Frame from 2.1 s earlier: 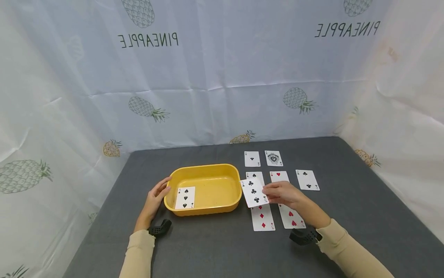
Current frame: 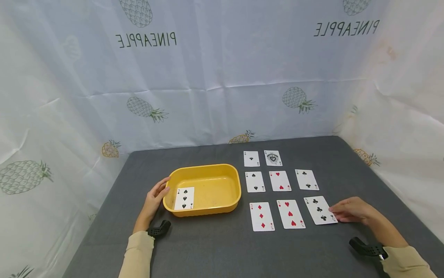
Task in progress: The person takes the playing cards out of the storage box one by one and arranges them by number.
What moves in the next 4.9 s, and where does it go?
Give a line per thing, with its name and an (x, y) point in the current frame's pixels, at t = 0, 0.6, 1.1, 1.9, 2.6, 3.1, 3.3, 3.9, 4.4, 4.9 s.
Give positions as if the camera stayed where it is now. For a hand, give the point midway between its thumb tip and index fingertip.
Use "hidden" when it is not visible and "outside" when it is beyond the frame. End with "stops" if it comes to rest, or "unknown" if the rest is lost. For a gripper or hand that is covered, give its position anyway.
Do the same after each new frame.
three of spades playing card: (185, 198) (185, 198) (185, 198) (185, 198) (185, 198) (182, 197) (181, 197) (180, 196) (183, 190) (194, 187)
right hand: (332, 215) (316, 203) (260, 192) (202, 192) (192, 194) (189, 195) (187, 196) (184, 198) (189, 192) (202, 187)

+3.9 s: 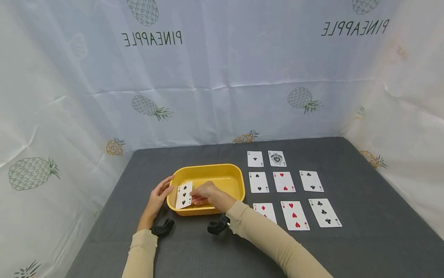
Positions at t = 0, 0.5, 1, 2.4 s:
three of spades playing card: (184, 195) (187, 189) (198, 186) hidden
right hand: (188, 198) (192, 191) (206, 187) unknown

